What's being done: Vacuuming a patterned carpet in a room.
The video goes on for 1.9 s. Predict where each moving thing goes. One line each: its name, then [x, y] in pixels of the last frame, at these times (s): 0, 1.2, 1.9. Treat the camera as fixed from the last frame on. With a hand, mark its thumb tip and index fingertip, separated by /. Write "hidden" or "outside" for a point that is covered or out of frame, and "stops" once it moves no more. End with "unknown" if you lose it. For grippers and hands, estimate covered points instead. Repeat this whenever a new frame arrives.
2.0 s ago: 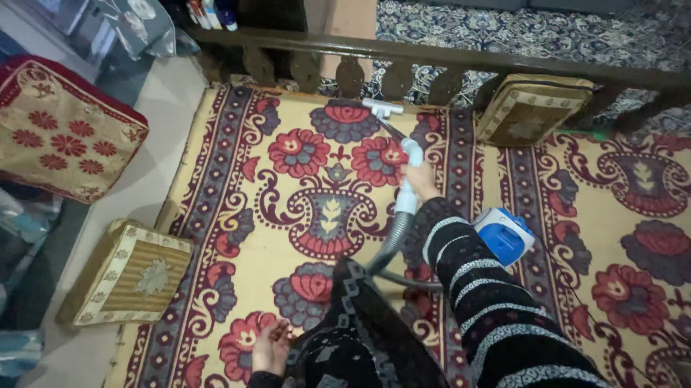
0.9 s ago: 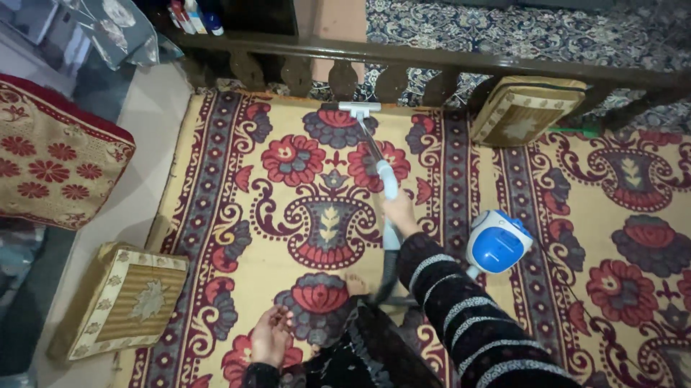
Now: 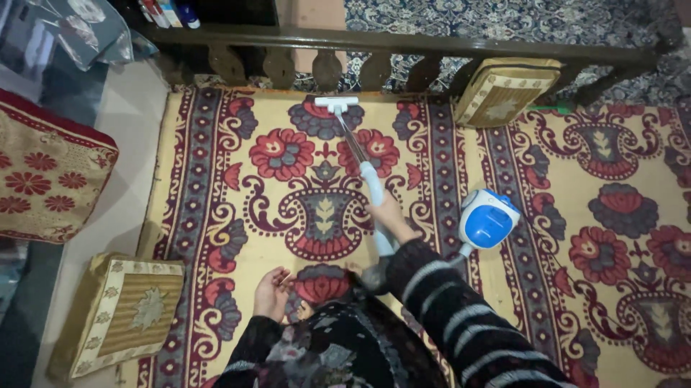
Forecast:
vacuum wand with pale blue handle and white floor head: [364, 163] [354, 191] [440, 328]
left hand: [275, 272]/[281, 269] [258, 349]/[264, 344] [349, 327]/[350, 325]
right hand: [368, 205]/[376, 192] [367, 228]/[367, 224] outside

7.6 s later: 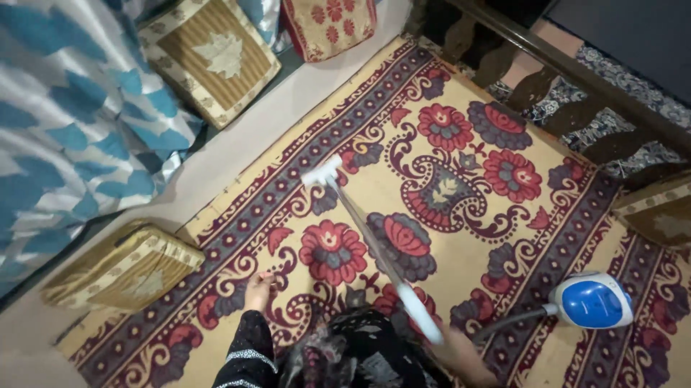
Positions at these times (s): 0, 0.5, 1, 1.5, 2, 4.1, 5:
vacuum wand with pale blue handle and white floor head: [389, 269] [371, 252] [431, 359] [347, 305] [354, 319] outside outside
left hand: [270, 273]/[272, 274] [256, 354]/[258, 353] [337, 363]/[338, 364] outside outside outside outside
right hand: [429, 342]/[434, 328] [394, 307]/[399, 295] outside [389, 343]/[390, 332] [395, 369]/[395, 357] outside outside

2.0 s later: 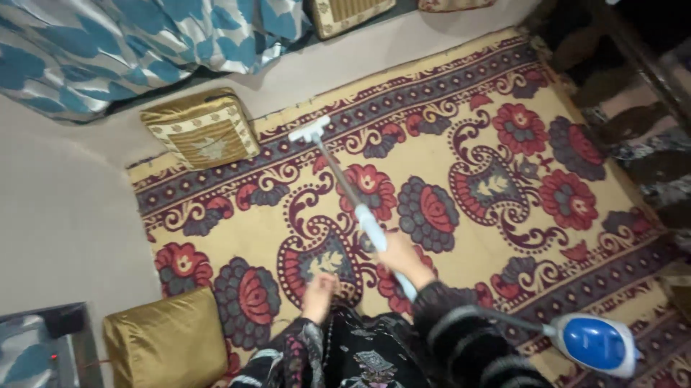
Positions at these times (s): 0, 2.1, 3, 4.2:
vacuum wand with pale blue handle and white floor head: [355, 202] [386, 355] outside [395, 202]
left hand: [332, 281]/[334, 282] outside outside [337, 292]/[344, 294]
right hand: [375, 253]/[380, 247] outside outside [413, 257]/[418, 244]

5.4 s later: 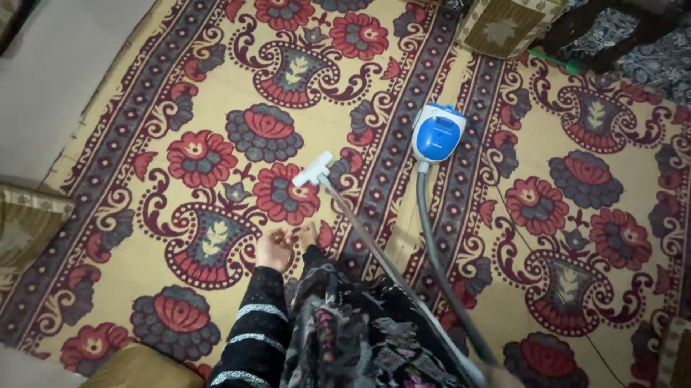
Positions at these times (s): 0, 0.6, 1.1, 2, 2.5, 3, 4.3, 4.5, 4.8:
vacuum wand with pale blue handle and white floor head: [389, 267] [282, 117] [315, 243] [368, 175] [387, 175] [387, 186] [471, 63] [477, 32] [455, 41]
left hand: [276, 227]/[281, 227] [303, 198]/[312, 200] [343, 262]/[343, 266] [374, 199]/[377, 208] [308, 142]/[312, 148] [320, 128]/[322, 134] [281, 98]/[287, 106] [272, 101]/[282, 106] [281, 127]/[286, 131]
right hand: [458, 367]/[452, 347] [296, 173]/[310, 162] [339, 317]/[355, 310] [360, 232]/[369, 233] [384, 256]/[395, 253] [369, 262]/[379, 253] [472, 99]/[471, 113] [474, 57]/[470, 69] [444, 91]/[449, 87]

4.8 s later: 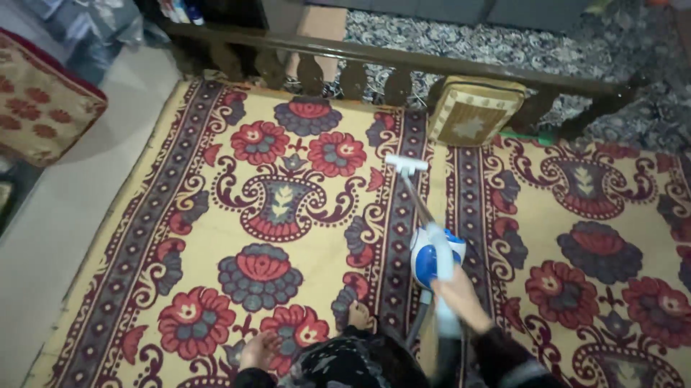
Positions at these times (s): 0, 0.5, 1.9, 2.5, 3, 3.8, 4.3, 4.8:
vacuum wand with pale blue handle and white floor head: [429, 223] [418, 360] outside outside outside outside outside outside
left hand: [264, 327]/[272, 327] outside outside outside outside outside outside outside
right hand: [434, 282]/[437, 274] outside outside outside outside outside outside outside

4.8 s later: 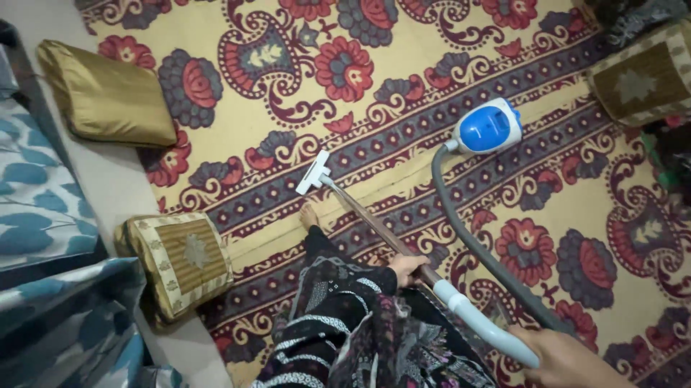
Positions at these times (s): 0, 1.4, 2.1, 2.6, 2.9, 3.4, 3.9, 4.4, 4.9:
vacuum wand with pale blue handle and white floor head: [416, 264] [341, 192] [320, 177] [371, 178] [319, 113] outside outside outside outside
left hand: [429, 260]/[425, 263] [354, 189]/[353, 191] [339, 173]/[339, 179] [390, 180]/[389, 186] [326, 125]/[339, 129] [282, 27]/[284, 33] [338, 5]/[338, 11] outside outside
right hand: [526, 370]/[510, 347] [431, 228]/[415, 215] [396, 216]/[390, 193] [433, 246]/[440, 249] [349, 178]/[365, 163] [277, 65]/[281, 41] [337, 54]/[349, 17] outside outside

